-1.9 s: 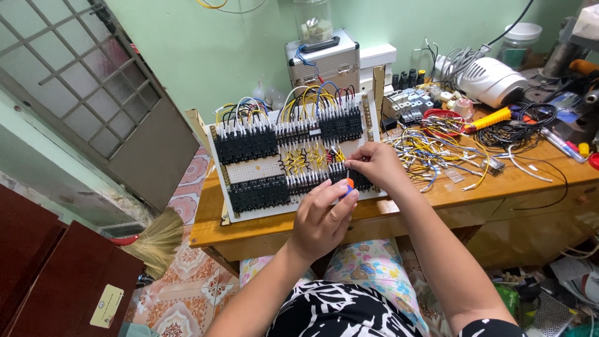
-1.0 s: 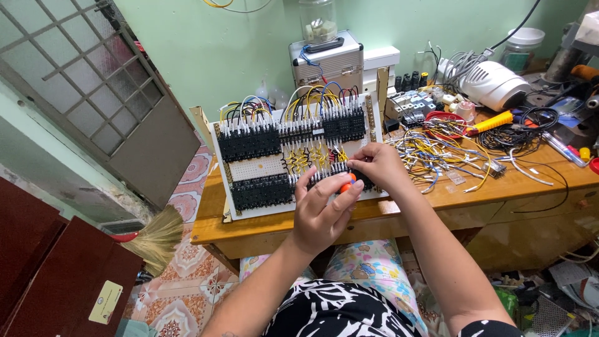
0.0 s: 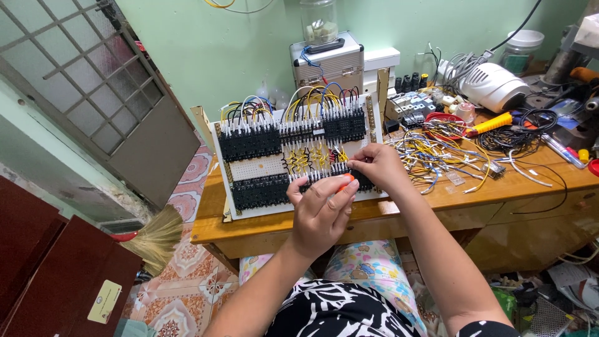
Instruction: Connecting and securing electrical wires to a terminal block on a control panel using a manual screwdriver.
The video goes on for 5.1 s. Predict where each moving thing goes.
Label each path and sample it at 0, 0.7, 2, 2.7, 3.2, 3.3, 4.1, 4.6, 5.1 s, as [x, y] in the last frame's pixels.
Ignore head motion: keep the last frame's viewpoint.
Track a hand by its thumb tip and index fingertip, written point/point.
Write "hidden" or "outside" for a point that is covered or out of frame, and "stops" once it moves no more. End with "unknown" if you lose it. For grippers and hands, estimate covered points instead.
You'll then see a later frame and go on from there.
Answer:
orange and blue screwdriver: [347, 179] [347, 187] [348, 193] [350, 191] [351, 189] [350, 187] [351, 186] [355, 192] [352, 191]
left hand: [350, 197]/[359, 185] [349, 201]/[360, 187] [355, 207]/[368, 186] [354, 212]/[368, 191] [360, 210]/[370, 202] [354, 207]/[370, 200] [355, 215]/[368, 200] [364, 219]/[374, 210] [363, 216]/[372, 206]

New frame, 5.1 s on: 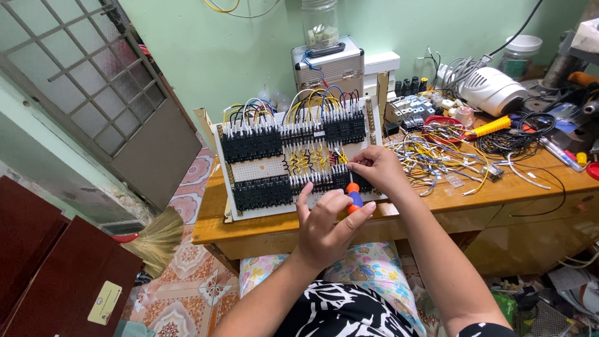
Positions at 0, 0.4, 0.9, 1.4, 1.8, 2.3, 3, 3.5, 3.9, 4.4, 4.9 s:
orange and blue screwdriver: [353, 191] [354, 194] [355, 199] [350, 191] [359, 194] [359, 194] [358, 185] [370, 207] [347, 194] [331, 145] [356, 148]
left hand: [363, 216]/[373, 206] [359, 212]/[373, 195] [364, 209]/[377, 197] [360, 203]/[367, 193] [369, 203]/[374, 213] [375, 196]/[359, 189] [382, 208]/[391, 194] [390, 229]/[406, 225] [359, 219]/[367, 214] [334, 153]/[330, 135] [359, 152]/[378, 143]
right hand: [351, 167]/[351, 162] [350, 167]/[350, 162] [350, 168]/[350, 163] [349, 168]/[349, 163] [349, 168]/[349, 161] [350, 167]/[350, 162] [349, 166]/[350, 160] [340, 158]/[344, 150] [345, 155]/[351, 156] [346, 156]/[349, 148] [346, 154]/[348, 150]

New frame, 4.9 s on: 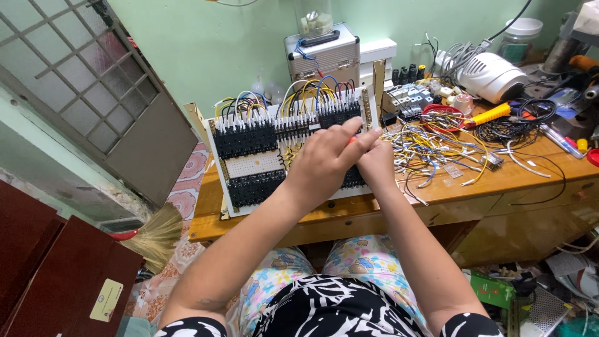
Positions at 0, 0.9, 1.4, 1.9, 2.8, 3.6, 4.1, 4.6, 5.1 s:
left hand: [355, 145]/[375, 135] [355, 128]/[355, 99] [357, 124]/[364, 90] [371, 134]/[376, 95] [360, 132]/[361, 122] [352, 133]/[366, 109] [348, 122]/[344, 114] [350, 122]/[344, 114] [363, 127]/[369, 106]
right hand: [343, 146]/[345, 142] [339, 150]/[341, 147] [339, 146]/[342, 142] [359, 134]/[343, 148] [348, 148]/[349, 152] [346, 146]/[346, 149] [343, 147]/[345, 141] [341, 145]/[344, 140] [346, 136]/[349, 141]

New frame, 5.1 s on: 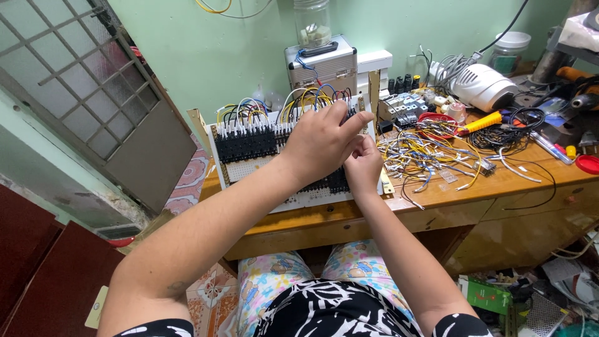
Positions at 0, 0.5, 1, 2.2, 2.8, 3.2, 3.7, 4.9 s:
left hand: [361, 134]/[366, 114] [360, 140]/[371, 110] [363, 146]/[368, 121] [357, 153]/[362, 129] [357, 157]/[366, 134] [344, 145]/[361, 127] [346, 146]/[364, 133] [350, 141]/[355, 124]

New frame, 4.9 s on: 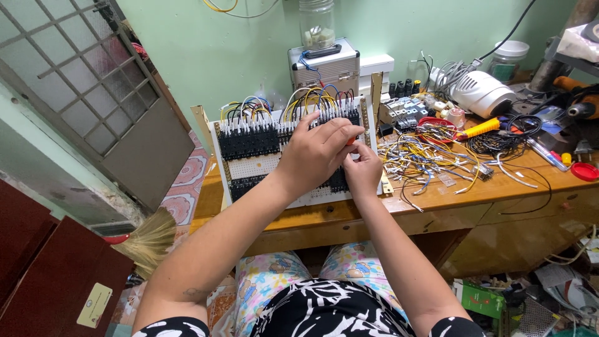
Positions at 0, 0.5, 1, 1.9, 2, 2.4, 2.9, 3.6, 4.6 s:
orange and blue screwdriver: [350, 142] [351, 143] [337, 188] [316, 254] [308, 261] [285, 269] [284, 267] [301, 262] [294, 268]
left hand: [355, 143]/[361, 127] [353, 146]/[355, 134] [350, 154]/[354, 151] [321, 272]/[321, 248] [308, 277]/[317, 253] [290, 270]/[298, 268] [286, 269]/[294, 260] [299, 264]/[311, 270] [290, 256]/[304, 260]
right hand: [343, 149]/[343, 146] [347, 152]/[344, 151] [349, 154]/[352, 159] [354, 154]/[349, 151] [358, 164]/[354, 158] [324, 272]/[318, 264] [341, 257]/[334, 252] [430, 169]/[431, 179] [419, 140]/[420, 139]

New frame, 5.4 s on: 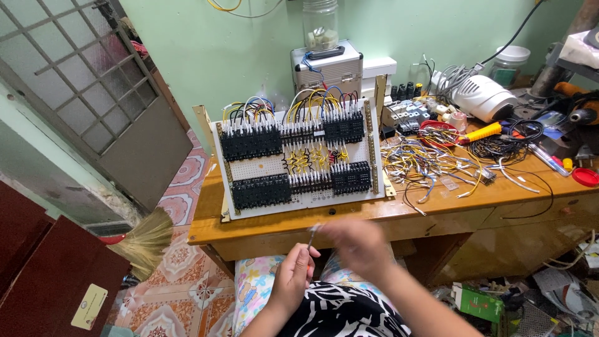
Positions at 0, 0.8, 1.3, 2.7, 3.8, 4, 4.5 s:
short yellow wire with white ends: [315, 229] [313, 274] [332, 282] [317, 267] [326, 275] stops
left hand: [304, 250]/[318, 259] [309, 271]/[309, 293] [338, 288]/[320, 297] [317, 273]/[314, 287] [329, 282]/[323, 295] stops
right hand: [336, 235]/[322, 230] [317, 279]/[318, 277] [331, 276]/[335, 281] [325, 277]/[328, 278] [329, 282]/[346, 289] [335, 283]/[340, 285] [335, 283]/[343, 289]

